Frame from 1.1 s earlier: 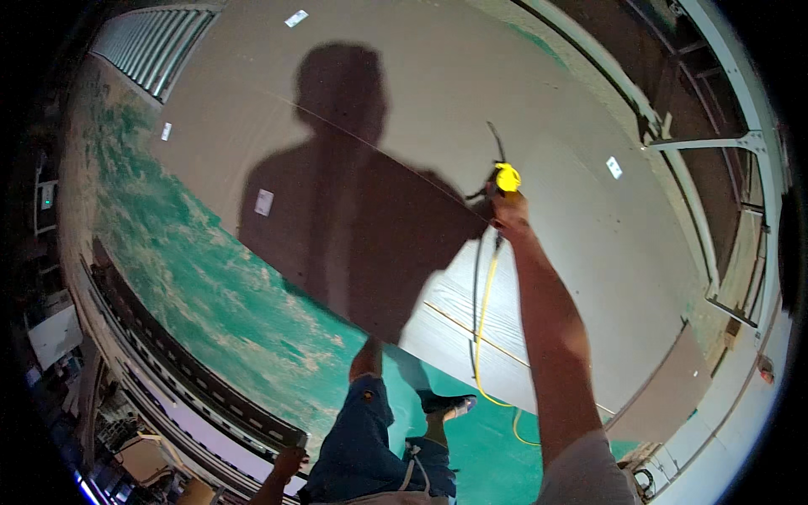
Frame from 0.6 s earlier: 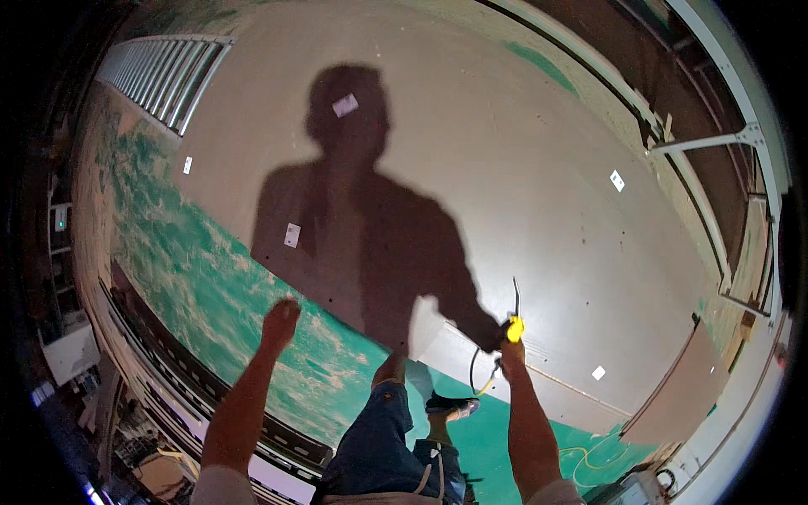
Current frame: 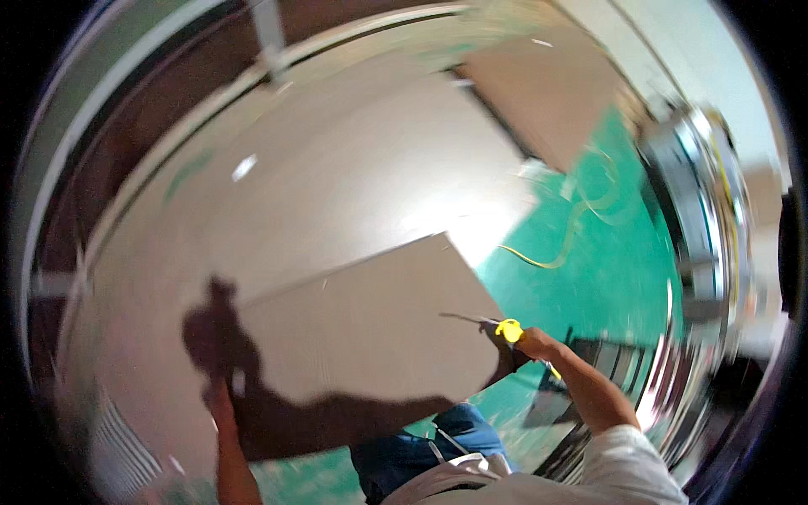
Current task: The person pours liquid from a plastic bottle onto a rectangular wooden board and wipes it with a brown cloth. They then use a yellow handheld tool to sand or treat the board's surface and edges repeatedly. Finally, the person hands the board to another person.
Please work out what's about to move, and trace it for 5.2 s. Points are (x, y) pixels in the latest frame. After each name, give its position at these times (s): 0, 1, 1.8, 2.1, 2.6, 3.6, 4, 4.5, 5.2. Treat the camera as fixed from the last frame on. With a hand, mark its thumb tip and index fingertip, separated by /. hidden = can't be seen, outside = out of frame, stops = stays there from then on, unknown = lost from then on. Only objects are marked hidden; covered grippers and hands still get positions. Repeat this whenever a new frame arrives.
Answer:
yellow air blow gun with hose: (509, 331) (651, 267) (686, 242) (696, 244) (705, 232) (708, 213) (713, 210) (710, 203) (706, 184)
grey-brown rectangular wooden board: (360, 347) (634, 189) (678, 183) (687, 185) (693, 188) (685, 177) (697, 180) (696, 179) (693, 175)
left hand: (217, 378)/(219, 378) (574, 112)/(552, 125) (657, 132)/(646, 136) (667, 135)/(659, 138) (676, 148)/(669, 151) (686, 167)/(683, 159) (698, 192)/(697, 186) (696, 190)/(694, 185) (691, 182)/(690, 178)
right hand: (511, 343)/(517, 347) (651, 271)/(647, 273) (686, 241)/(684, 244) (695, 244)/(692, 245) (703, 230)/(702, 232) (707, 217)/(706, 218) (715, 213)/(712, 212) (713, 206)/(709, 209) (709, 185)/(705, 186)

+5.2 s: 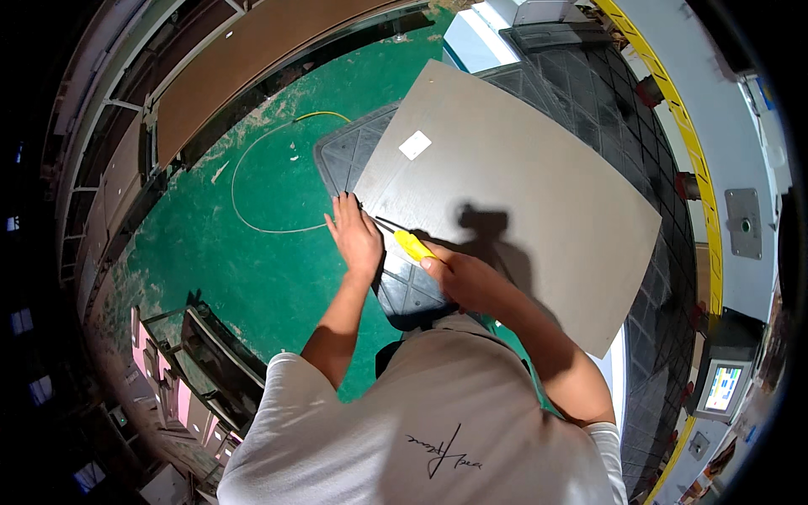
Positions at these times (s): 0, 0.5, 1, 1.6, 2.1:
yellow air blow gun with hose: (412, 245) (464, 155) (491, 126) (576, 192) (569, 210)
grey-brown rectangular wooden board: (511, 202) (510, 192) (514, 207) (522, 212) (522, 216)
left hand: (362, 211)/(350, 193) (421, 131)/(390, 115) (461, 89)/(438, 64) (548, 165)/(549, 130) (519, 158)/(520, 129)
right hand: (430, 258)/(429, 256) (473, 166)/(473, 164) (495, 142)/(494, 144) (580, 203)/(564, 203) (573, 226)/(560, 222)

